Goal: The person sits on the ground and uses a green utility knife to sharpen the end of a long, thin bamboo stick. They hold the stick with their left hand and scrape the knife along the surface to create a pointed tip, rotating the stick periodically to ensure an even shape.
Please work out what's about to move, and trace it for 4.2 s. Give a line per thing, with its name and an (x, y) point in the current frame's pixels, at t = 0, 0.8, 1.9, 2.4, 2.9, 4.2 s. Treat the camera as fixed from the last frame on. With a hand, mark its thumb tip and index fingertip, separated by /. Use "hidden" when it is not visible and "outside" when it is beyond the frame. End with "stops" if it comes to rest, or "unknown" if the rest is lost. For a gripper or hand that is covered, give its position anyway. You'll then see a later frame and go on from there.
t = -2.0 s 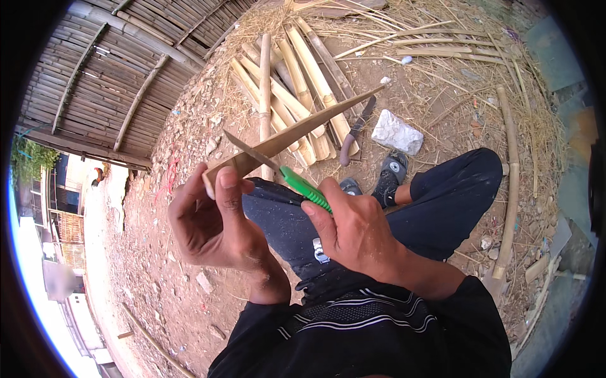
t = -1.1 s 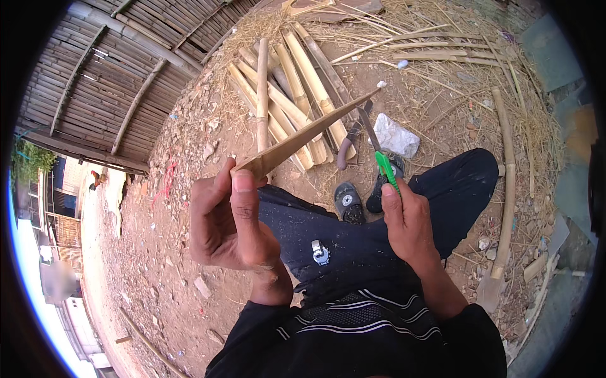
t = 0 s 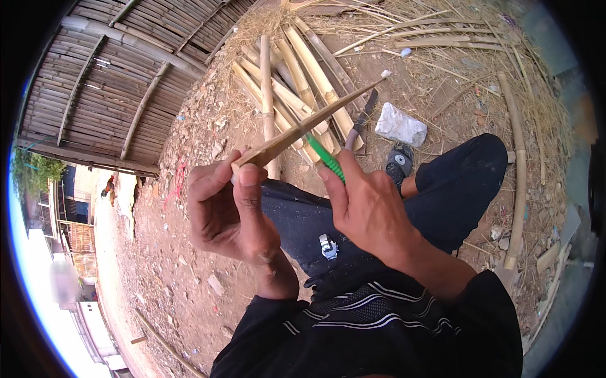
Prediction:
long thin bamboo stick: (308, 124) (300, 118) (293, 115) (295, 116) (305, 113) (296, 125)
green utility knife: (315, 146) (338, 144) (373, 133) (281, 154) (343, 120) (306, 142)
left hand: (244, 165)/(227, 158) (231, 160)/(222, 151) (224, 166)/(214, 157) (216, 160)/(209, 155) (213, 164)/(208, 159) (217, 165)/(209, 159)
right hand: (340, 169)/(353, 168) (348, 167)/(359, 167) (371, 157)/(380, 167) (299, 181)/(315, 178) (339, 137)/(350, 144) (320, 162)/(339, 163)

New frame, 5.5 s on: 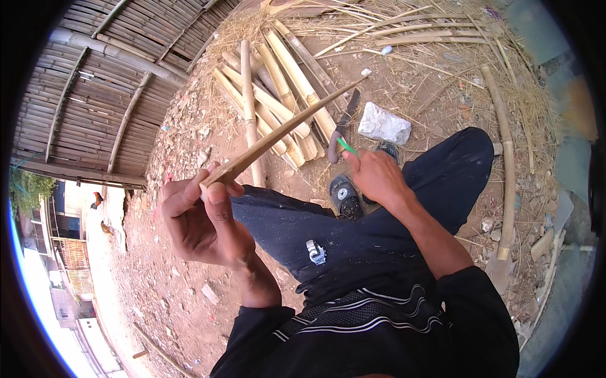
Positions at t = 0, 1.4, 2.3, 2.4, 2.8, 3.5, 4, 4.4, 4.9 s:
long thin bamboo stick: (287, 129) (285, 129) (282, 125) (288, 124) (291, 119) (279, 122) (275, 126) (275, 127) (280, 124)
green utility knife: (343, 144) (325, 124) (285, 148) (323, 122) (353, 122) (298, 145) (309, 124) (293, 149) (337, 115)
left hand: (214, 186)/(203, 182) (195, 189)/(186, 190) (185, 191)/(183, 192) (187, 191)/(184, 192) (182, 188)/(184, 192) (175, 190)/(179, 197) (178, 188)/(181, 196) (178, 192)/(181, 201) (179, 194)/(182, 199)
right hand: (333, 164)/(344, 168) (317, 143)/(331, 156) (305, 147)/(322, 164) (318, 135)/(330, 154) (344, 123)/(354, 134) (323, 158)/(321, 138) (321, 144)/(331, 142) (316, 160)/(324, 154) (342, 128)/(351, 130)

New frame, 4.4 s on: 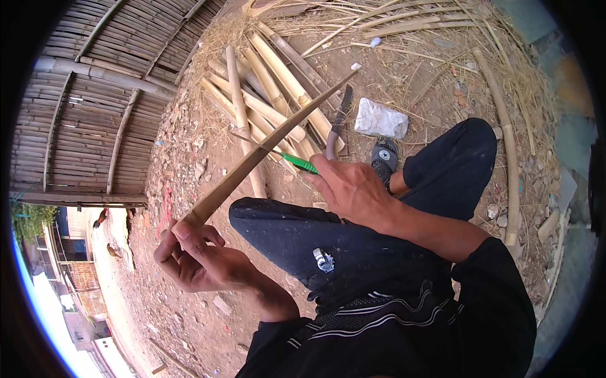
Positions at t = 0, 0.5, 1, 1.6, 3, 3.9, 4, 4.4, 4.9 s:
long thin bamboo stick: (271, 143) (275, 140) (259, 142) (257, 149) (246, 163) (244, 163) (244, 163) (249, 166) (269, 152)
green utility knife: (292, 160) (335, 117) (279, 139) (339, 113) (309, 263) (287, 236) (288, 236) (328, 160) (321, 132)
left hand: (175, 226)/(180, 233) (176, 228)/(180, 231) (162, 221)/(166, 220) (172, 224)/(171, 222) (166, 210)/(167, 212) (170, 209)/(166, 212) (169, 211)/(166, 213) (176, 212)/(171, 217) (179, 216)/(175, 220)
right hand: (318, 170)/(325, 162) (341, 131)/(351, 132) (298, 155)/(310, 150) (346, 123)/(351, 123) (332, 270)/(322, 253) (302, 247)/(307, 236) (301, 244)/(306, 233) (331, 192)/(336, 183) (327, 149)/(338, 152)

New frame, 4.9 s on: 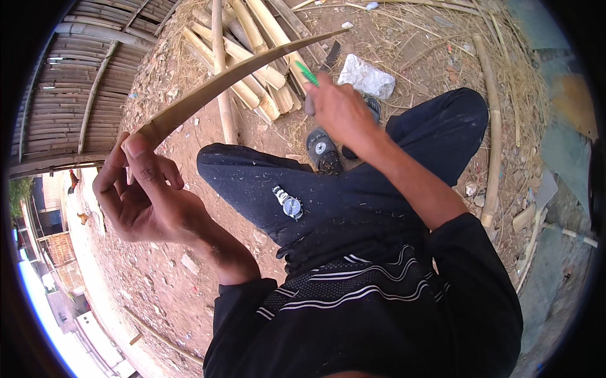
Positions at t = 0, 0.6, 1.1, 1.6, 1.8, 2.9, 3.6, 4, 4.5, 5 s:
long thin bamboo stick: (246, 68) (216, 80) (180, 115) (183, 106) (193, 90) (200, 83) (213, 64) (219, 56) (201, 87) (194, 103)
green utility knife: (304, 71) (250, 87) (265, 93) (282, 83) (310, 84) (263, 79) (320, 68) (275, 63) (250, 82) (243, 102)
left hand: (132, 139)/(128, 146) (111, 168)/(109, 165) (97, 198)/(96, 199) (93, 203)/(94, 204) (82, 193)/(86, 194) (83, 185)/(85, 182) (70, 175)/(84, 139) (67, 158)/(78, 133) (84, 175)/(93, 152) (97, 170)/(105, 149)
right hand: (308, 89)/(320, 94) (270, 106)/(285, 102) (281, 114)/(298, 107) (295, 109)/(310, 105) (315, 96)/(324, 94) (276, 92)/(289, 88) (320, 80)/(326, 86) (285, 76)/(296, 80) (265, 96)/(279, 94) (258, 123)/(278, 118)

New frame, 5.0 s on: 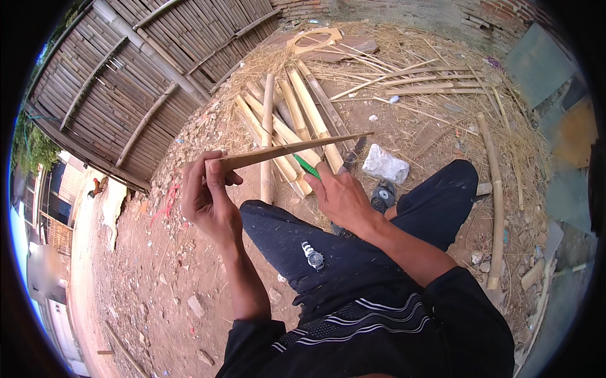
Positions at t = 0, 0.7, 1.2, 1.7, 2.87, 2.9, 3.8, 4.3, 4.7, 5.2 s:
long thin bamboo stick: (289, 148) (306, 132) (307, 132) (306, 137) (299, 142) (299, 141) (297, 141) (298, 138) (305, 139) (298, 139)
green utility knife: (302, 163) (348, 146) (332, 146) (320, 153) (361, 135) (365, 135) (362, 146) (309, 158) (323, 155) (316, 152)
left hand: (212, 160)/(218, 152) (214, 146)/(220, 134) (209, 152)/(214, 136) (202, 159)/(209, 140) (202, 173)/(207, 155) (202, 173)/(207, 155) (204, 173)/(210, 153) (201, 158)/(208, 144) (214, 168)/(218, 147) (205, 156)/(213, 143)
right hand: (311, 178)/(322, 179) (354, 152)/(359, 164) (339, 158)/(349, 173) (328, 163)/(337, 175) (348, 167)/(374, 120) (348, 169)/(372, 121) (348, 165)/(350, 133) (323, 168)/(331, 177) (334, 165)/(339, 176) (324, 167)/(335, 180)

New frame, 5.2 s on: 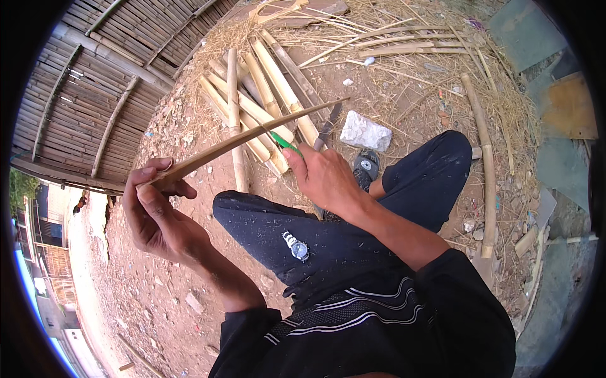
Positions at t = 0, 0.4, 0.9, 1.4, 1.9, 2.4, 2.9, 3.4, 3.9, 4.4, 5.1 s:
long thin bamboo stick: (246, 137) (250, 135) (255, 138) (249, 126) (264, 124) (258, 121) (268, 124) (266, 115) (260, 125) (268, 121) (277, 117)
green utility knife: (278, 139) (300, 139) (298, 140) (281, 145) (309, 132) (285, 132) (346, 124) (289, 129) (264, 145) (275, 143) (296, 153)
left hand: (137, 189)/(146, 166) (145, 188)/(156, 164) (148, 214)/(157, 179) (135, 186)/(145, 156) (146, 187)/(155, 157) (123, 174)/(136, 151) (136, 188)/(148, 166) (122, 182)/(136, 160) (134, 196)/(148, 170) (141, 190)/(162, 165) (166, 184)/(187, 149)
right hand: (290, 157)/(305, 168) (314, 153)/(321, 165) (307, 149)/(316, 157) (290, 154)/(302, 160) (314, 143)/(322, 153) (298, 137)/(312, 148) (346, 126)/(354, 146) (297, 140)/(308, 148) (275, 163)/(289, 161) (285, 158)/(303, 169) (303, 171)/(313, 178)

